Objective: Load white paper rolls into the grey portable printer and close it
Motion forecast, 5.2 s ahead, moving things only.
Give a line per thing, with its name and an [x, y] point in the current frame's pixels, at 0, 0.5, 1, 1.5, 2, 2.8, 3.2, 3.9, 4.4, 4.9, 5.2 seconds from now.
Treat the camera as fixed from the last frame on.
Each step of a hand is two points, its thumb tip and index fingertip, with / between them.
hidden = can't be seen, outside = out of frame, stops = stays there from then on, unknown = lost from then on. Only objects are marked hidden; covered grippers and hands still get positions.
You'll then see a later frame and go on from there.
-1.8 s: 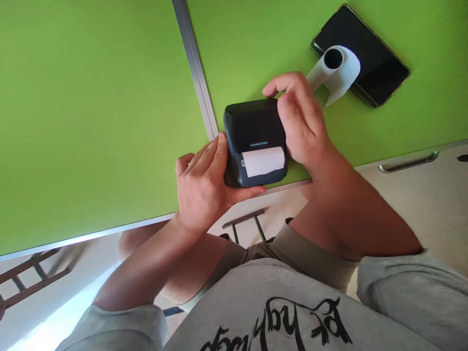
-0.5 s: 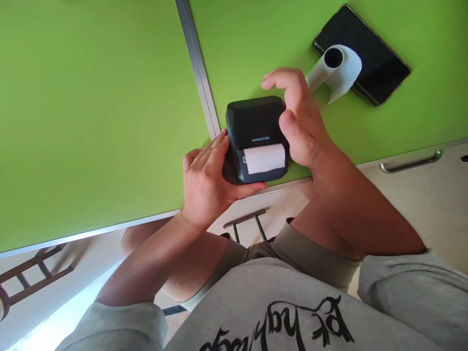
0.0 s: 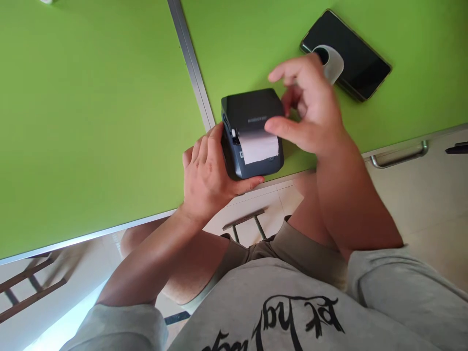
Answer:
white paper roll with narrow core: [259, 147] [259, 147] [254, 132] [403, 10] [422, 53] [377, 69] [355, 76] stops
white paper roll with wide black core: [328, 63] [328, 63] [328, 63] [328, 63] [328, 63] [318, 68] [327, 56] [293, 104] [293, 93] [294, 96] [287, 92]
right hand: [262, 123]/[267, 82] [256, 79]/[267, 91] [259, 127]/[243, 116] outside [401, 48]/[392, 56] [296, 90]/[320, 44] [305, 79]/[318, 34] [283, 113]/[279, 90] [288, 107]/[295, 85] [289, 106]/[292, 91] [281, 114]/[291, 94]

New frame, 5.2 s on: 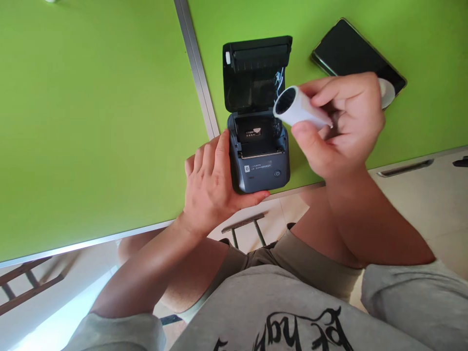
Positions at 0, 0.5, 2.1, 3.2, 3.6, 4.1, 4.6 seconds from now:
white paper roll with wide black core: [301, 109] [259, 131] [263, 161] [266, 168] stops
left hand: [273, 193]/[229, 130] [273, 192]/[230, 133] [267, 169]/[221, 89] [252, 146]/[247, 115] [249, 153]/[232, 104] [268, 199]/[232, 129] [265, 206]/[235, 140]
right hand: [292, 130]/[304, 110] [264, 129]/[262, 136] [307, 120]/[309, 65] [263, 145]/[249, 123] [282, 115]/[263, 114] [272, 125]/[261, 117] [271, 125]/[264, 115]

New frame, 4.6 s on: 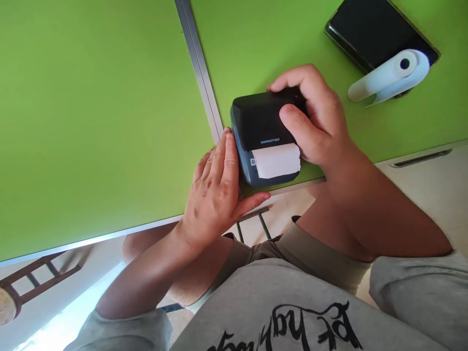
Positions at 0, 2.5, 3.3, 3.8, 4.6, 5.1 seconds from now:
white paper roll with narrow core: [390, 76] [390, 76] [390, 76] [390, 76] [408, 80] [284, 110]
white paper roll with wide black core: [276, 161] hidden [357, 123] [322, 90] [315, 97] [315, 97]
left hand: [273, 201]/[240, 130] [268, 174]/[238, 128] [256, 172]/[235, 128] stops

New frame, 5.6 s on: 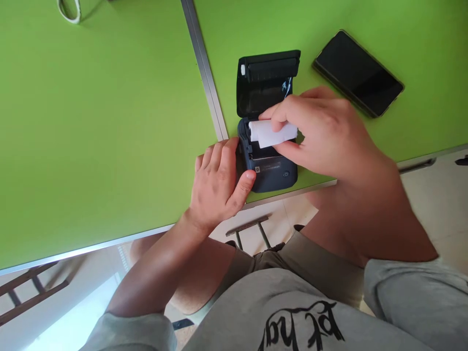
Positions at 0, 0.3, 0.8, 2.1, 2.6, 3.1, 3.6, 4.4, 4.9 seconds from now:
white paper roll with narrow core: [273, 132] [270, 142] [270, 154] [275, 168] stops
left hand: [258, 176]/[240, 142] [254, 170]/[241, 142] [277, 161]/[242, 116] [262, 149]/[256, 120] [280, 195]/[242, 137] [276, 197]/[239, 142] [276, 197]/[242, 146] [276, 200]/[247, 137] [275, 190]/[241, 140]
right hand: [282, 132]/[272, 134] [278, 134]/[278, 146] [284, 150]/[295, 152] [274, 146]/[273, 116] [276, 138]/[279, 119] [278, 135]/[277, 121] [280, 141]/[276, 122] [280, 152]/[276, 118] [291, 119]/[285, 105]

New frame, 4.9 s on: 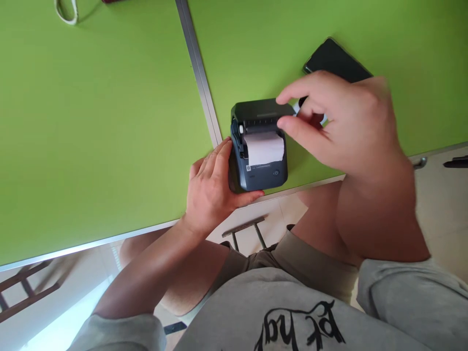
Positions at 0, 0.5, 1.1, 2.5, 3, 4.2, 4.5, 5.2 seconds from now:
white paper roll with narrow core: [264, 148] [262, 149] hidden [327, 88] stops
white paper roll with wide black core: [311, 111] [311, 111] [311, 111] [305, 116] [302, 129] [257, 136] [260, 145] [263, 155]
left hand: [267, 189]/[234, 141] [267, 190]/[235, 142] [267, 193]/[235, 141] [270, 195]/[234, 141] [270, 194]/[234, 142] [267, 191]/[236, 142] [254, 172]/[234, 134] [269, 170]/[235, 116]
right hand: [279, 120]/[275, 107] [267, 135]/[261, 134] unknown

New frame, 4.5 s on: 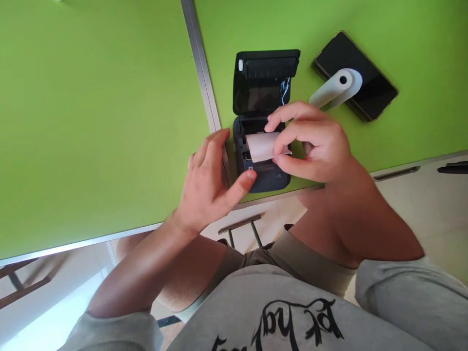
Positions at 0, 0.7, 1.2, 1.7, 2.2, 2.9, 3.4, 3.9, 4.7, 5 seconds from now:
white paper roll with wide black core: [265, 146] [267, 156] [271, 169] [271, 169] [271, 169] [271, 169] [271, 169] [271, 169] [271, 169] [264, 148]
left hand: [258, 175]/[237, 133] [272, 172]/[239, 113] [271, 164]/[240, 114] [259, 153]/[240, 119] [276, 195]/[236, 135] [270, 198]/[239, 136] [267, 195]/[238, 141] stops
right hand: [273, 153]/[274, 159] [292, 127]/[300, 69] [271, 143]/[265, 111] [264, 145]/[254, 117] [262, 151]/[252, 119] [289, 120]/[272, 117] [286, 116]/[269, 107] unknown

